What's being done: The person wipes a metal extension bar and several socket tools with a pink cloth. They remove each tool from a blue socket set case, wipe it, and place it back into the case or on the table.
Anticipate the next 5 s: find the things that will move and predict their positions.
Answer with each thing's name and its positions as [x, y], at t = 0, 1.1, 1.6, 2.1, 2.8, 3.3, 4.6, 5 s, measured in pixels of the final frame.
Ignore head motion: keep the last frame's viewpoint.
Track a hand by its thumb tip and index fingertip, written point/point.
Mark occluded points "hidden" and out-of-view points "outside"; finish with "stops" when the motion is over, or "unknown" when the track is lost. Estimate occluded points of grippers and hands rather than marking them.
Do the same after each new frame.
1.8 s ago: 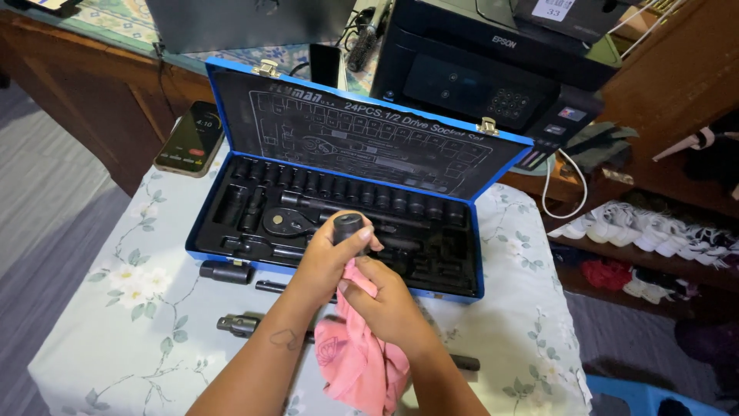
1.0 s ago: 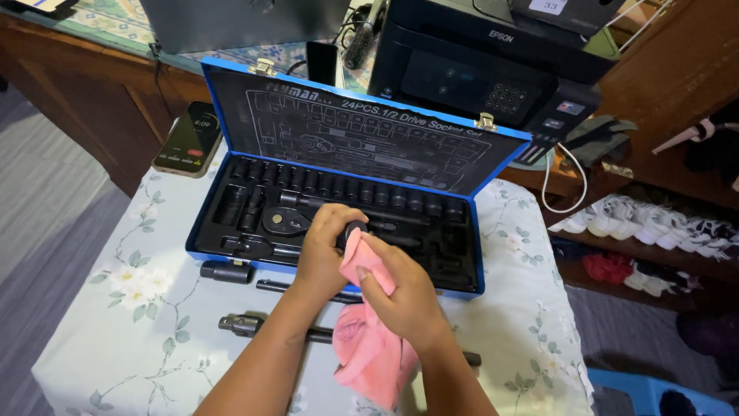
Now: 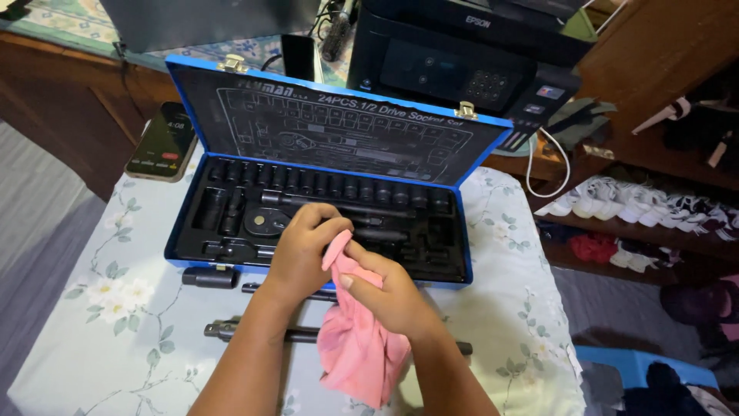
black deep socket: hidden [329, 251] [334, 237] [344, 238] [342, 239] [344, 244] stops
pink cloth: [361, 329] [364, 336] [369, 323] [382, 307] [369, 323] [369, 317] [368, 325] [368, 325]
left hand: [352, 242]/[349, 231] [337, 256]/[339, 245] [331, 254]/[344, 222] [360, 253]/[352, 219] [336, 217]/[348, 226] [337, 218]/[359, 230] stops
right hand: [339, 279]/[337, 238] [340, 288]/[331, 249] [364, 267]/[356, 263] [398, 235]/[394, 239] [352, 267]/[352, 244] [361, 264]/[359, 245] [355, 263]/[359, 248] [348, 267]/[358, 250]

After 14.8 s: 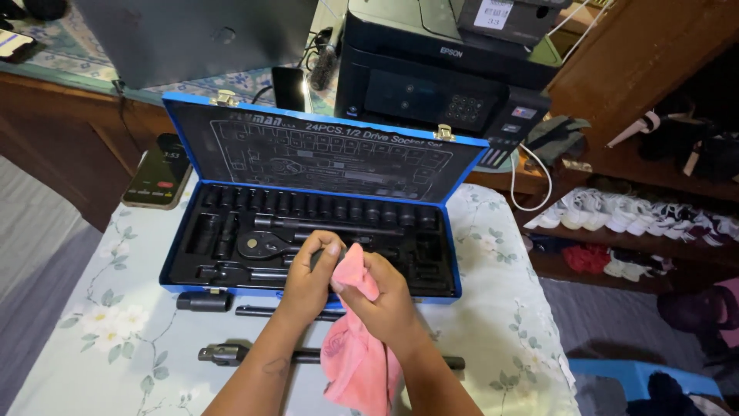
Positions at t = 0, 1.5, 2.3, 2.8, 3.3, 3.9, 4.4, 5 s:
black deep socket: [339, 259] [337, 269] [334, 272] [333, 274] [333, 273] [335, 275] [339, 286] [336, 280]
left hand: [335, 244]/[339, 255] [335, 245]/[345, 255] [337, 248]/[349, 260] [335, 249]/[347, 261] [334, 246]/[347, 258] [335, 250]/[346, 260] [347, 259]/[352, 274] [337, 251]/[346, 266]
right hand: [338, 282]/[344, 269] [344, 277]/[349, 277] [339, 289]/[346, 282] [341, 288]/[350, 286] [338, 287]/[345, 279] [347, 279]/[354, 259] [354, 295]/[349, 271] [355, 285]/[353, 264]

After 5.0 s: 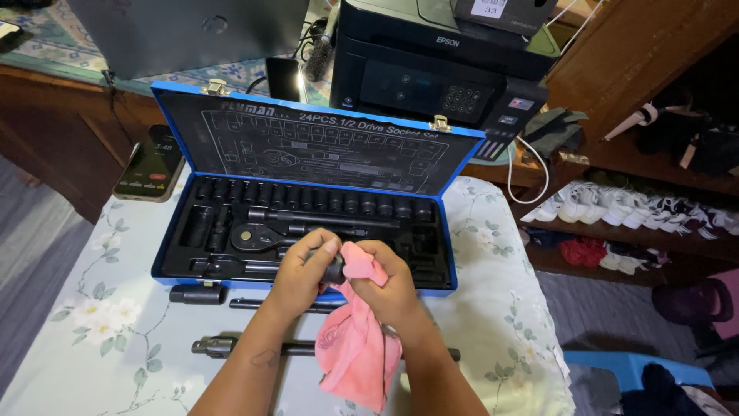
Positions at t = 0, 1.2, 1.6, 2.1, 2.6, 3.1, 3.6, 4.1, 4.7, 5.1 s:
black deep socket: [333, 270] [320, 239] [323, 247] [334, 234] [342, 242] [327, 252] [337, 253] [313, 232] [328, 246] [318, 249]
pink cloth: [358, 333] [358, 328] [355, 327] [357, 311] [360, 320] [360, 330] [359, 322] [356, 326] [350, 342] [336, 337]
left hand: [334, 242]/[342, 256] [316, 231]/[322, 221] [305, 231]/[323, 231] [335, 244]/[331, 214] [355, 261]/[350, 220] [313, 229]/[339, 229] [329, 237]/[354, 228] [294, 213]/[322, 223] [314, 222]/[320, 230] [293, 229]/[315, 216]
right hand: [352, 275]/[350, 254] [345, 267]/[338, 247] [337, 270]/[335, 246] [361, 243]/[358, 239] [359, 254]/[364, 251] [346, 269]/[347, 259] [362, 250]/[361, 261] [349, 258]/[352, 247] [325, 271]/[327, 264] [327, 286]/[321, 273]

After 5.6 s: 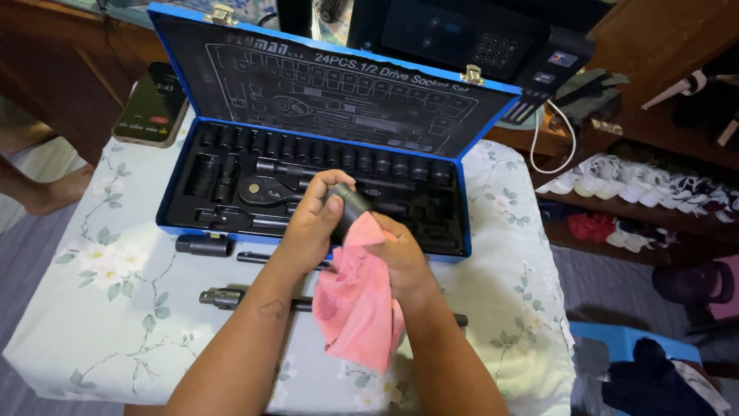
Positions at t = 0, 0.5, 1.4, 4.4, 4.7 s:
black deep socket: [350, 209] [348, 203] [315, 229] [319, 212] [320, 218]
pink cloth: [358, 295] [360, 294] [366, 318] [357, 321] [357, 321]
left hand: [334, 198]/[347, 181] [332, 189]/[346, 175] [295, 210]/[312, 207] [315, 193]/[325, 197] [315, 200]/[327, 203]
right hand: [359, 244]/[358, 237] [356, 235]/[353, 222] [335, 252]/[345, 245] unknown

